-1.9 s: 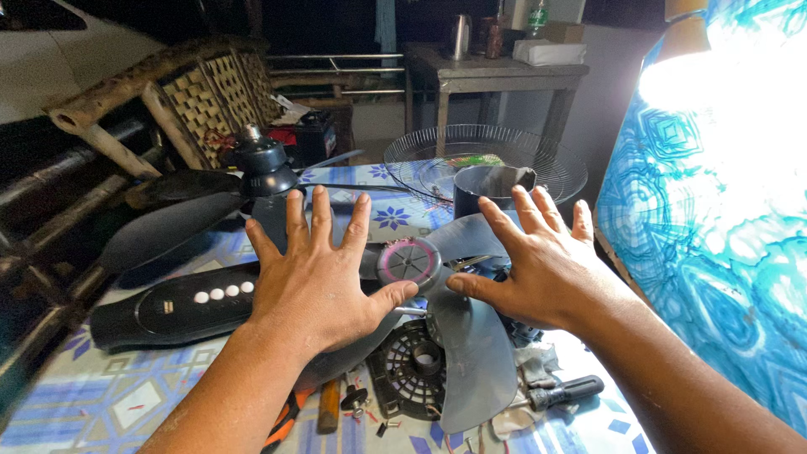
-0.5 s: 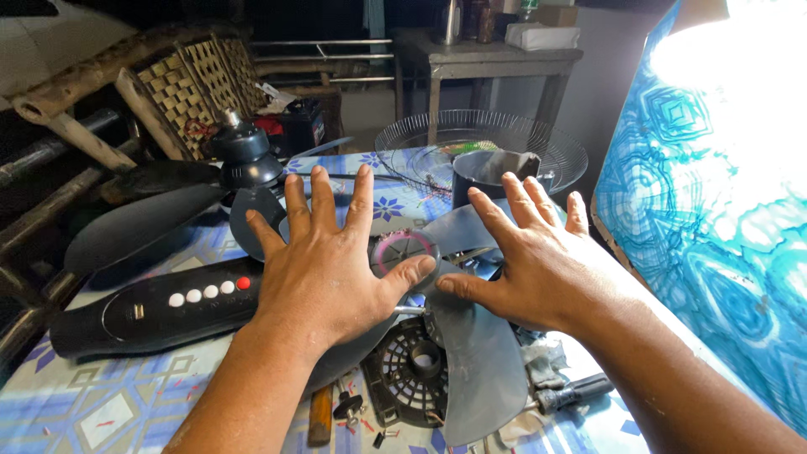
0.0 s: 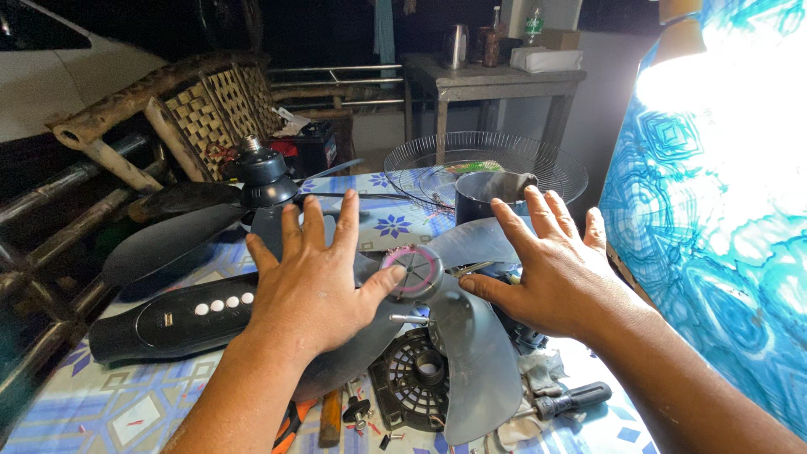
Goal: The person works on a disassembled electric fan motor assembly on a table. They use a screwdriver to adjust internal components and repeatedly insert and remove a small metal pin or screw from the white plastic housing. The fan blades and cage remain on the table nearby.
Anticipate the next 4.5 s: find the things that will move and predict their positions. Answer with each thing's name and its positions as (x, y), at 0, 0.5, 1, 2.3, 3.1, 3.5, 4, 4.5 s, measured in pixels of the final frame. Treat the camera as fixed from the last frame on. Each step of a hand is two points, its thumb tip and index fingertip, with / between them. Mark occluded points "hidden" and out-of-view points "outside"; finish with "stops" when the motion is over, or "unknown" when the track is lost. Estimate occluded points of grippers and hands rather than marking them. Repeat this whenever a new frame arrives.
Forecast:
translucent grey fan blade with pink hub: (412, 271) (412, 271) (412, 271) (406, 271) (320, 219) (311, 235) (319, 233) (319, 233)
silver motor housing with shaft: hidden hidden hidden hidden (462, 325) (462, 325) (462, 325) (478, 330)
left hand: (403, 272)/(350, 185) (417, 279)/(366, 192) (424, 286)/(371, 192) (381, 321)/(367, 265) (327, 282)/(304, 231) (336, 289)/(303, 259) (437, 271)/(417, 256) (480, 322)/(457, 298)
right hand: (467, 286)/(497, 201) (465, 289)/(493, 205) (473, 284)/(504, 200) (467, 309)/(466, 257) (517, 248)/(522, 220) (542, 253)/(557, 240) (549, 256)/(541, 261) (573, 248)/(541, 266)

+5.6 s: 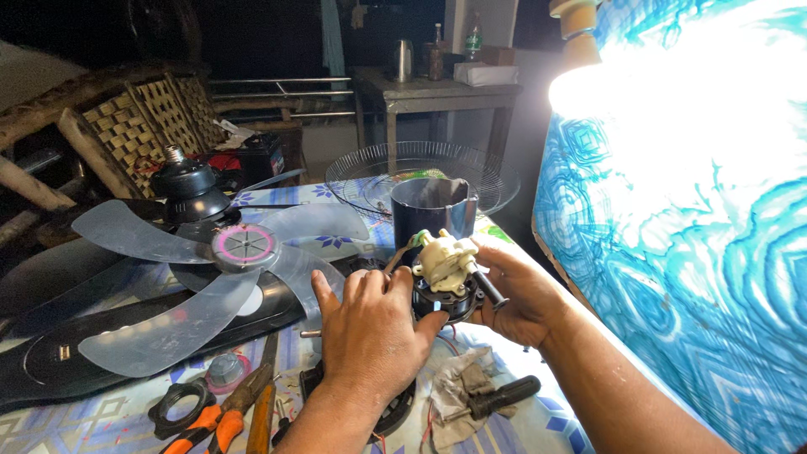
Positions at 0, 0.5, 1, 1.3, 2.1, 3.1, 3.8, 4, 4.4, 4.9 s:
silver motor housing with shaft: hidden (403, 321) (380, 311) (363, 303) stops
black-handled screwdriver: (504, 396) (504, 396) (504, 396) (515, 386) (496, 359) (423, 291) (409, 284) (415, 284) (415, 290) (417, 291)
left hand: (444, 318)/(408, 269) (394, 339)/(399, 293) (425, 333)/(413, 320) (507, 411)/(483, 369) (471, 373)/(478, 344) (444, 300)/(444, 289) (426, 289)/(423, 281) (432, 288)/(426, 278) (433, 294)/(423, 283) (435, 297)/(426, 284)
right hand: (480, 246)/(450, 247) (478, 244)/(450, 234) (487, 244)/(456, 239) (488, 247)/(454, 241) (491, 249)/(453, 241) (492, 247)/(458, 238) (489, 250)/(457, 237) (486, 252)/(459, 236) stops

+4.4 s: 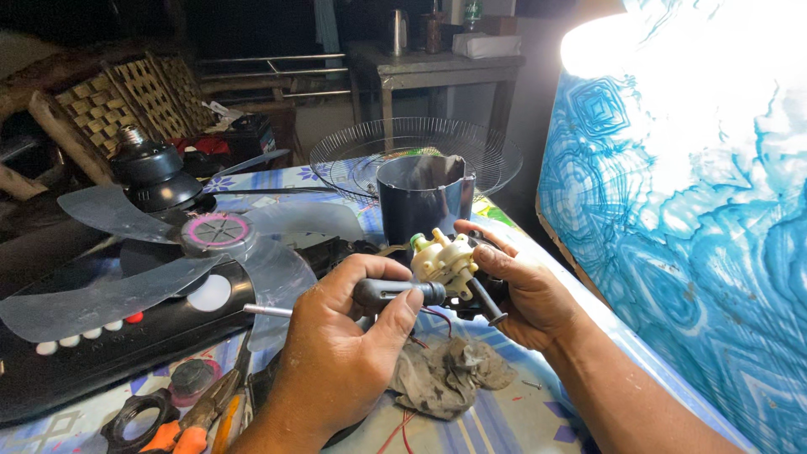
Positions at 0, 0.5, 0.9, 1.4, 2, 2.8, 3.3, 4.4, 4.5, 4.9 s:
black-handled screwdriver: (398, 294) (400, 296) (399, 299) (402, 307) (407, 315) (415, 319) (422, 318) (409, 290) (414, 289) (429, 297)
left hand: (418, 298)/(407, 285) (420, 302)/(411, 287) (418, 306)/(409, 290) (424, 309)/(414, 294) (433, 304)/(424, 294) (429, 332)/(419, 312) (436, 323)/(416, 320) (428, 254)/(389, 285) (421, 272)/(401, 269) (414, 286)/(396, 295)
right hand: (480, 247)/(452, 226) (479, 249)/(454, 225) (480, 249)/(456, 226) (481, 250)/(455, 228) (478, 256)/(462, 226) (478, 257)/(461, 225) (473, 262)/(460, 230) (478, 247)/(454, 238) stops

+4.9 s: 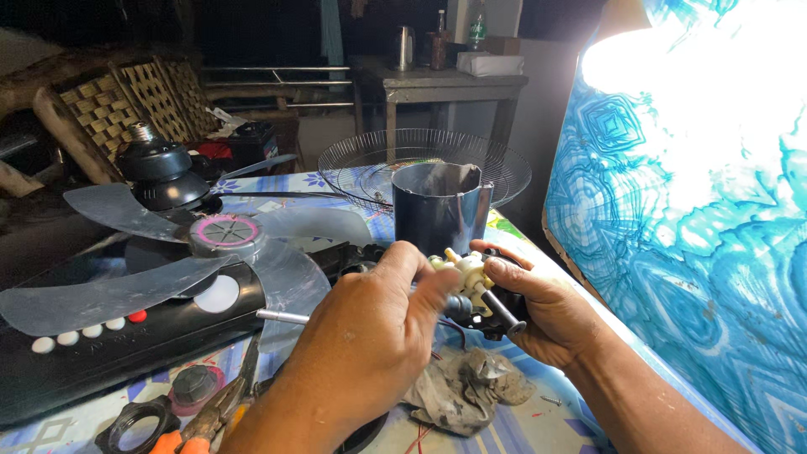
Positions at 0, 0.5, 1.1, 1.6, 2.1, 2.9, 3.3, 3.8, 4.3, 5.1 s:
white plastic gearbox on black motor housing: (473, 284) (470, 286) (470, 288) (466, 281) (469, 280) (475, 277) (466, 272) stops
black-handled screwdriver: (451, 305) (449, 313) (451, 318) (428, 299) (421, 288) (456, 302) hidden hidden hidden hidden
left hand: (435, 293)/(415, 302) (433, 294)/(405, 318) (445, 327)/(430, 308) (449, 297)/(427, 299) (440, 282)/(434, 287) (472, 294)/(473, 286) (478, 303)/(476, 297) (485, 294)/(470, 308) stops
right hand: (493, 260)/(469, 242) (491, 262)/(469, 244) (491, 264)/(470, 244) (491, 262)/(470, 245) (505, 239)/(471, 245) (496, 243)/(458, 253) stops

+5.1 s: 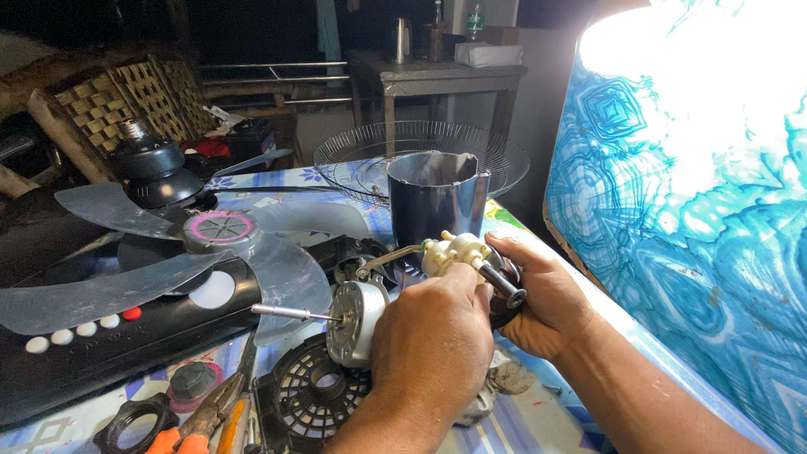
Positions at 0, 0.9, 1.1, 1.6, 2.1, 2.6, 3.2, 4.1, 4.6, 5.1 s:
white plastic gearbox on black motor housing: (462, 261) (463, 269) (464, 270) (466, 273) (470, 278) stops
black-handled screwdriver: hidden (401, 268) (400, 266) (399, 262) (406, 268) (406, 271) (404, 274) (414, 274) (411, 274) (415, 279)
left hand: (484, 287)/(471, 296) (433, 254)/(431, 278) (434, 248)/(429, 279) (433, 252)/(437, 276) (441, 259)/(441, 280) (424, 268)/(426, 260) (419, 271)/(424, 264) (430, 280)/(429, 266) (427, 278)/(427, 264) (431, 285)/(432, 274)
right hand: (494, 233)/(467, 245) (512, 216)/(469, 234) (515, 222)/(458, 244) (498, 241)/(463, 243) (498, 232)/(463, 246) (501, 229)/(454, 236) (506, 239)/(451, 235) stops

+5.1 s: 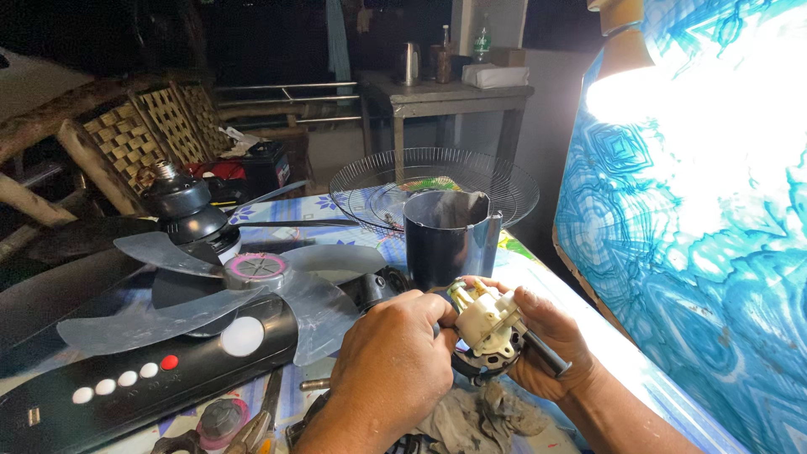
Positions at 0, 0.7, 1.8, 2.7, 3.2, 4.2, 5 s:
black-handled screwdriver: (438, 329) (436, 328) (372, 263) (404, 276) (411, 280) (424, 287) (435, 290)
left hand: (452, 336)/(453, 323) (451, 335)/(450, 324) (401, 251)/(387, 254) (438, 262)/(411, 271) (461, 277)/(434, 283) (449, 293)/(422, 250) (459, 301)/(439, 262)

